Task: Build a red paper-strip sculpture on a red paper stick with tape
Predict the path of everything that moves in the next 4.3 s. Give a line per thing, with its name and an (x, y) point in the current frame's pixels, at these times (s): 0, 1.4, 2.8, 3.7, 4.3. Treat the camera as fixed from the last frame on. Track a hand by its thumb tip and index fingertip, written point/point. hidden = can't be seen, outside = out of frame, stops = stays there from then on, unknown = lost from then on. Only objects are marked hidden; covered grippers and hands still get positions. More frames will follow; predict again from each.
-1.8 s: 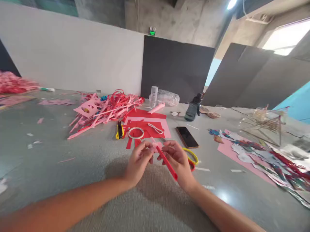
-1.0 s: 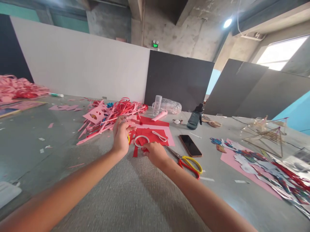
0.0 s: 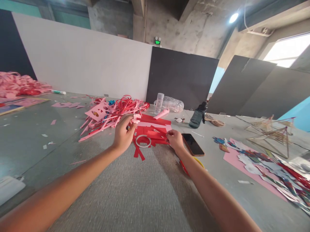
red paper stick with pink flower: (137, 118) (140, 135) (142, 139) (143, 145) (150, 150)
red paper strip: (159, 131) (150, 132) (152, 127) (148, 130) (148, 133)
left hand: (135, 121)/(137, 120) (138, 137)/(139, 139) (138, 140)/(141, 139) (142, 144)/(142, 139) (144, 146)/(146, 142)
right hand: (164, 132)/(165, 135) (151, 135)/(153, 134) (156, 134)/(153, 131) (154, 140)/(158, 147) (150, 143)/(154, 150)

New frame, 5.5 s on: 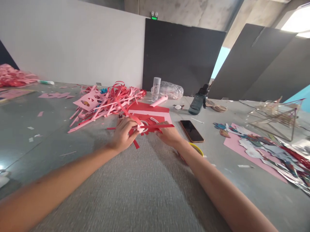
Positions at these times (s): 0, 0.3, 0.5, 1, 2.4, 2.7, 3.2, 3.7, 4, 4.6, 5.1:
red paper stick with pink flower: (142, 128) (141, 126) (131, 119) (132, 118) (146, 136) (143, 135) (147, 149) (136, 145) (138, 138) (142, 141) (143, 139)
red paper strip: hidden hidden hidden (159, 130) (161, 108) (165, 102) (163, 110) (163, 106) (160, 114) (155, 125) (151, 131)
left hand: (139, 129)/(138, 129) (138, 129)/(139, 127) (130, 124)/(134, 120) (128, 122)/(130, 118) (138, 135)/(141, 130) (137, 135)/(141, 129) (140, 140)/(145, 135) (136, 134)/(139, 129) (137, 133)/(141, 127) (136, 134)/(142, 130) (137, 137)/(141, 132)
right hand: (157, 131)/(155, 129) (159, 132)/(155, 132) (159, 132)/(158, 131) (158, 131)/(153, 129) (156, 118)/(157, 116) (158, 106)/(159, 113) (160, 108)/(162, 113) (160, 105)/(150, 119) (151, 111)/(146, 117) (142, 128)/(143, 126) (142, 131)/(144, 130)

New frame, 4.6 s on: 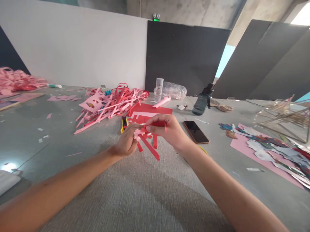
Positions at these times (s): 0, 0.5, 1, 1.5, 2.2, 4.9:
red paper stick with pink flower: (145, 142) (146, 141) (149, 143) (146, 138) (131, 120) (131, 122)
red paper strip: (157, 126) (154, 132) (154, 133) (163, 122) hidden (119, 119)
left hand: (139, 135)/(145, 132) (140, 138)/(144, 133) (141, 139)/(146, 137) (138, 137)/(143, 133) (133, 122)/(134, 119) (132, 124)/(135, 123)
right hand: (145, 129)/(146, 127) (145, 132)/(147, 131) (145, 135)/(148, 130) (150, 126)/(152, 120) (152, 138)/(151, 137) unknown

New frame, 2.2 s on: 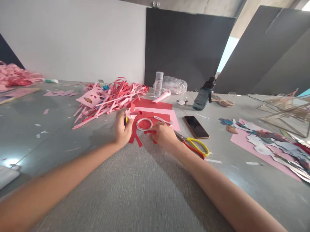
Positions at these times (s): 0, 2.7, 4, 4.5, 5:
red paper stick with pink flower: (130, 115) (130, 117) (137, 120) (144, 119) (146, 121)
red paper strip: hidden (118, 113) (119, 133) (122, 135) (123, 136)
red paper strip: (138, 140) hidden (150, 116) (143, 125) (143, 126)
left hand: (132, 116)/(133, 114) (131, 118)/(133, 118) (134, 122)/(141, 118) (138, 118)/(136, 125) (140, 121)/(135, 126)

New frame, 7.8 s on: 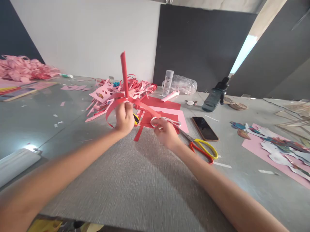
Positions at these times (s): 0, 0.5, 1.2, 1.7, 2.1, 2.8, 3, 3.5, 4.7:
red paper stick with pink flower: (125, 87) (125, 86) (131, 96) (146, 108) (141, 110) (127, 123) (122, 128) (122, 128) (139, 114)
red paper strip: (148, 110) (138, 102) hidden hidden hidden hidden hidden hidden hidden
red paper strip: (139, 133) (143, 149) (180, 105) (185, 107) (180, 110) (180, 109) (167, 112) (159, 107) (177, 103)
left hand: (128, 103)/(132, 108) (126, 98)/(129, 104) (130, 106)/(138, 106) (148, 116)/(145, 119) (150, 116)/(152, 113) unknown
right hand: (155, 131)/(149, 126) (146, 148)/(142, 154) (181, 97)/(184, 98) (183, 93)/(182, 98) (177, 98)/(178, 103) (175, 99)/(176, 99) (161, 104)/(161, 108) (164, 110)/(165, 109) (163, 105)/(169, 116)

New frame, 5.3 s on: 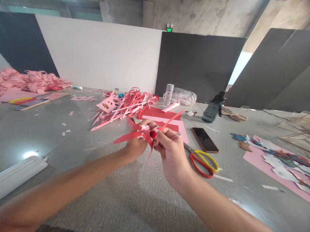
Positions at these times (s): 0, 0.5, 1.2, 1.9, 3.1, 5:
red paper stick with pink flower: (149, 133) (154, 135) (158, 134) (158, 137) (120, 93) (136, 111)
red paper strip: (170, 121) (168, 121) (169, 120) (174, 124) (144, 114) (156, 118)
left hand: (155, 126)/(154, 132) (156, 124)/(153, 132) (155, 127)/(154, 131) (158, 130)/(157, 134) (140, 100)/(137, 105) (155, 114)/(144, 120)
right hand: (153, 129)/(159, 140) (154, 129)/(158, 136) (155, 130)/(160, 134) (155, 130)/(158, 129) (156, 138)/(153, 137) (168, 98)/(163, 107)

